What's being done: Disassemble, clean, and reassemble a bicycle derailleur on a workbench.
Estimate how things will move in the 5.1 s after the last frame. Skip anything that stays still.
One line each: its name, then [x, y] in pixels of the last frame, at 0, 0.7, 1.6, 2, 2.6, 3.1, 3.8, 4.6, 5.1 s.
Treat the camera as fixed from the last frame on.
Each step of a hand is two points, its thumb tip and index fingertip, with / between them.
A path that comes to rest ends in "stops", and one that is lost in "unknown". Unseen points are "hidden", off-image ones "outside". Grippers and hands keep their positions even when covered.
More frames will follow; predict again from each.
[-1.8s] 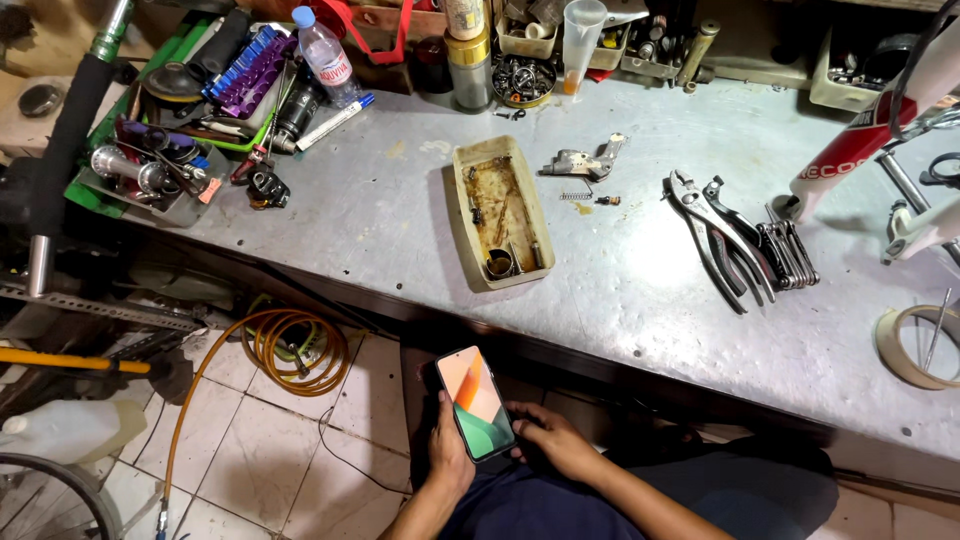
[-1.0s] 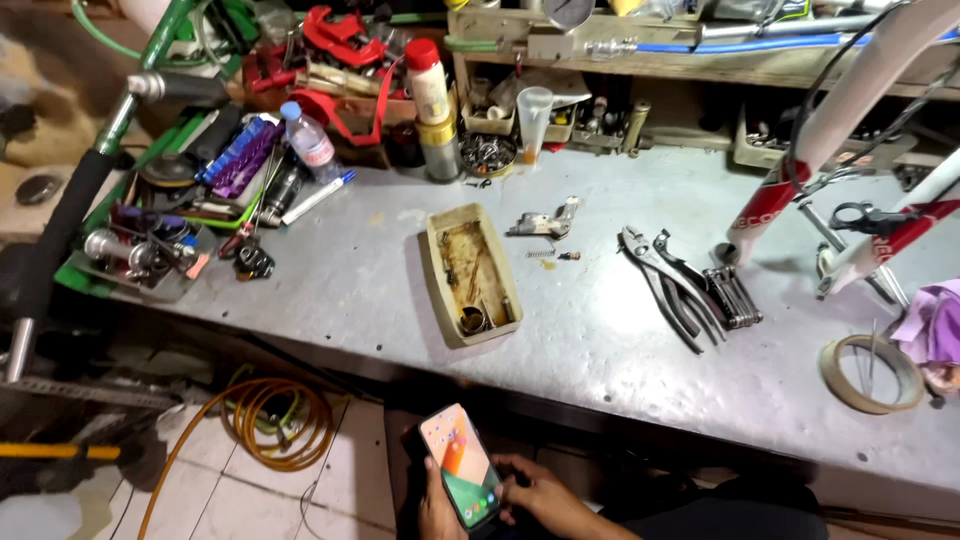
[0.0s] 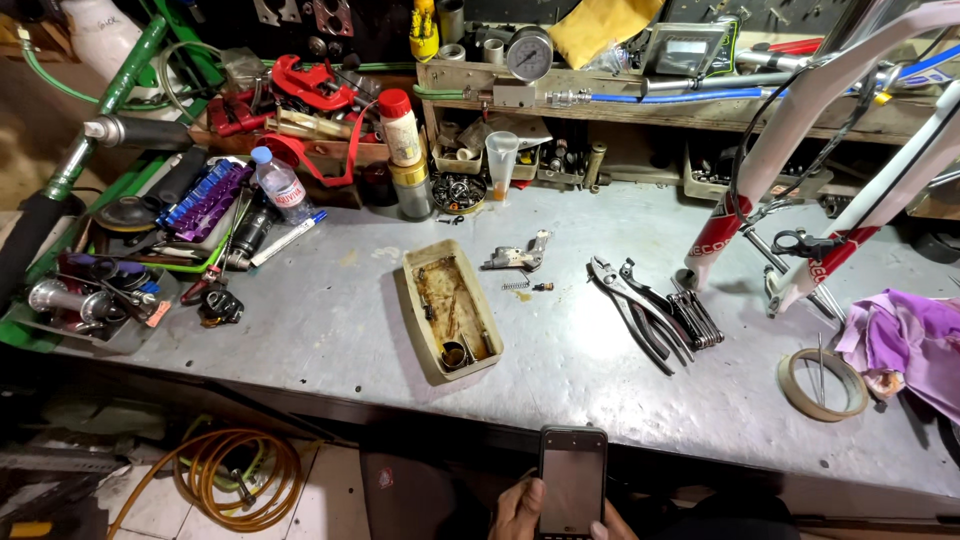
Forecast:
black smartphone: [571, 482] [561, 462] [556, 461] [559, 450] [566, 446] [567, 444] [568, 444] [564, 441] [561, 440]
silver metal lever body: [519, 255] [519, 255] [537, 242] [544, 249] [547, 251] [543, 257] [536, 256] stops
left hand: [527, 478]/[534, 473] [506, 250]/[506, 223] [504, 246]/[517, 236] [510, 252]/[522, 241] [524, 265]/[527, 246] [511, 257]/[529, 241] [490, 239]/[505, 230] [503, 258]/[504, 256] [494, 251]/[493, 247]
right hand: [599, 517]/[580, 480] [576, 504]/[559, 457] [565, 509]/[551, 456] [568, 499]/[557, 447] [572, 502]/[561, 449] [574, 499]/[562, 440] [574, 497]/[564, 441] [572, 492]/[562, 445] [568, 493]/[560, 437]

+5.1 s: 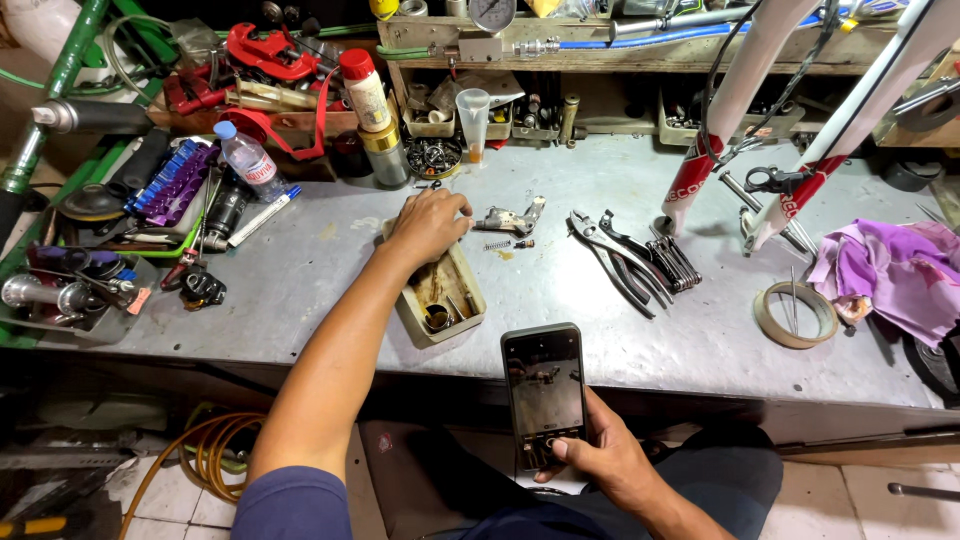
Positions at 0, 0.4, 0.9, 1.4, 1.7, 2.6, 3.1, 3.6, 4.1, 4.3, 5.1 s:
black smartphone: [545, 395] [549, 394] [552, 386] [539, 379] [532, 371] [536, 370] [534, 367] [533, 366] [534, 366] [538, 367] [544, 373]
stained beige parts tray: [437, 280] [431, 279] [419, 272] [406, 243] stops
left hand: [469, 219]/[469, 216] [439, 210]/[437, 197] [392, 248]/[383, 236] [399, 205]/[389, 182] [439, 226]/[437, 200] [449, 236]/[447, 210] [452, 239]/[453, 218] [454, 241]/[454, 220] [458, 241]/[458, 219] [468, 239]/[469, 218] [470, 227]/[511, 202]
right hand: [552, 443]/[544, 393] [556, 443]/[546, 395] [559, 433]/[551, 384] [546, 426]/[537, 377] [538, 420]/[531, 379] [544, 418]/[535, 373] [535, 420]/[532, 375] [535, 419]/[530, 373] [534, 418]/[531, 375] [536, 422]/[533, 373] [546, 427]/[540, 377]

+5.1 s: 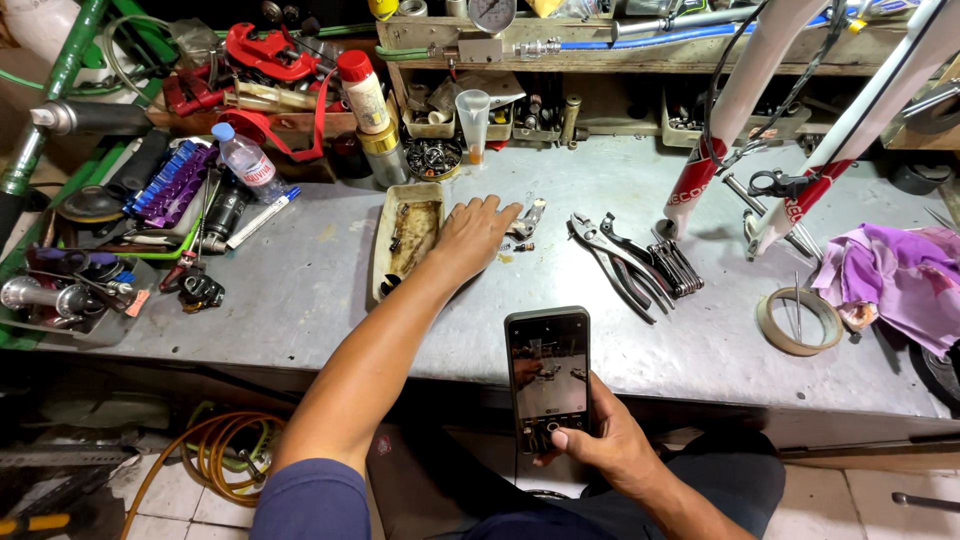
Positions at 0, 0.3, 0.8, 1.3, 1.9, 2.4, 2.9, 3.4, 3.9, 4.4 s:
black smartphone: [549, 378] [551, 378] [547, 375] [546, 374] [549, 374] [549, 373] [554, 372] [558, 371] [553, 367] [550, 358]
left hand: [474, 228]/[515, 203] [483, 225]/[507, 220] [502, 236]/[525, 205] [500, 246]/[532, 224] [491, 235]/[511, 219] [507, 258]/[510, 240] [536, 255]/[529, 240] [562, 268]/[547, 260] [532, 261]/[522, 254] [493, 257]/[501, 245]
right hand: [550, 434]/[544, 381] [552, 431]/[545, 379] [549, 429]/[544, 378] [548, 427]/[544, 374] [552, 425]/[545, 373] [552, 422]/[545, 372] [558, 419]/[552, 370] [562, 417]/[556, 368] [558, 412]/[552, 365] [552, 404]/[547, 354]

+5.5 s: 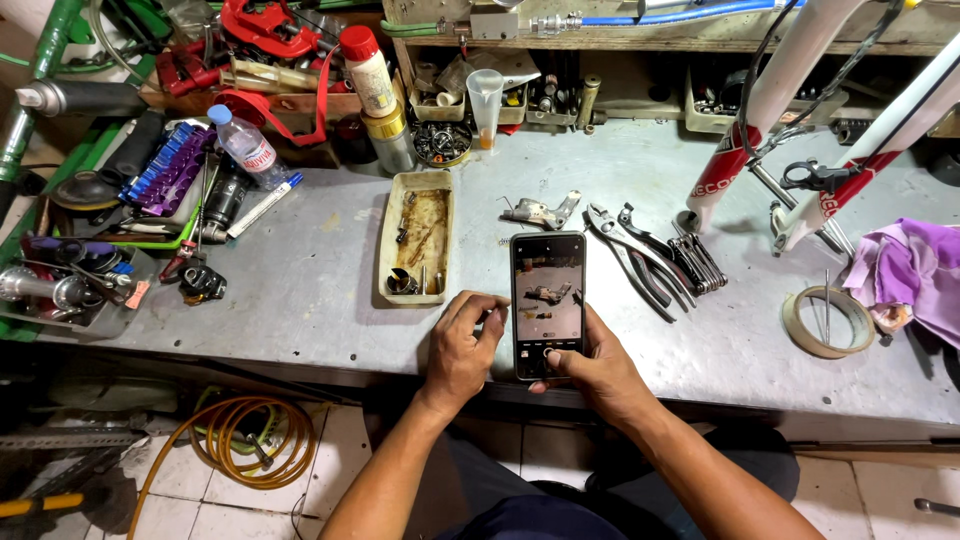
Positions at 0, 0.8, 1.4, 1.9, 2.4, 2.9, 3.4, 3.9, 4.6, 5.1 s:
black smartphone: [547, 306] [549, 310] [552, 313] [552, 314] [550, 316] [553, 317] [556, 319] [632, 404] [703, 375] [616, 149]
left hand: [499, 306]/[505, 305] [502, 307]/[509, 304] [503, 309]/[511, 307] [504, 307]/[511, 306] [504, 307]/[511, 307] [505, 308]/[511, 307] [506, 310]/[513, 310] [594, 410]/[598, 406] [666, 386]/[668, 379] [582, 167]/[590, 178]
right hand: [544, 355]/[545, 314] [543, 357]/[547, 321] [548, 363]/[551, 321] [551, 366]/[552, 324] [549, 366]/[551, 326] [552, 369]/[552, 326] [555, 369]/[554, 327] [666, 432]/[628, 388] [710, 450]/[736, 388] [714, 441]/[708, 403]

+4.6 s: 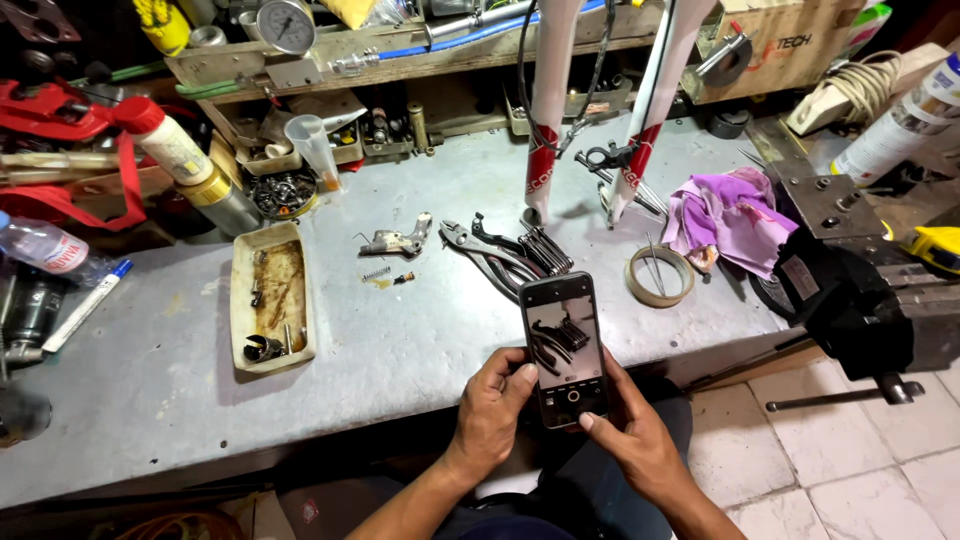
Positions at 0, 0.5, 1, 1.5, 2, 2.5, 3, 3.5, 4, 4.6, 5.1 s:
black smartphone: [566, 349] [421, 167] [408, 12] [466, 167] [436, 116] hidden hidden hidden hidden hidden hidden
small dark piston: [403, 278] [403, 278] [403, 278] [403, 278] [403, 278] [403, 278] [403, 278] [403, 278] [433, 284] [439, 302] [442, 299]
left hand: [533, 370]/[537, 362] [392, 189]/[409, 197] [356, 15]/[371, 26] [433, 192]/[445, 195] [410, 138]/[423, 146] outside [336, 1]/outside [403, 231]/[405, 232] [436, 291]/[431, 284] [433, 304]/[434, 294] [435, 303]/[435, 297]
right hand: [587, 416]/[600, 352] [596, 406]/[587, 372] [629, 439]/[625, 422] [553, 348]/[545, 322] [549, 320]/[545, 291] [554, 317]/[553, 290] [558, 318]/[554, 293] [556, 313]/[552, 290] [522, 309]/[517, 291] [446, 302]/[443, 296] [451, 301]/[446, 295]

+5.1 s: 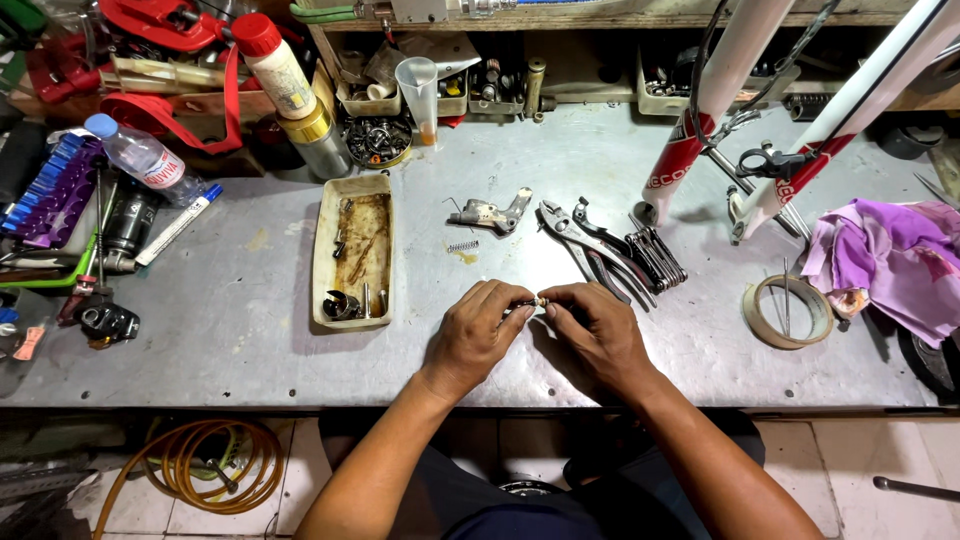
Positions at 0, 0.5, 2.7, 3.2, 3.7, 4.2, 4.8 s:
small dark piston: [538, 301] [538, 304] [503, 300] hidden hidden hidden hidden
purple cloth rag: [886, 261] [886, 261] hidden [583, 337] stops
left hand: [531, 305]/[532, 299] [532, 306]/[530, 301] [499, 298]/[506, 288] [514, 344]/[519, 334] [524, 336]/[524, 345] [526, 344]/[520, 344] [499, 324]/[501, 332]

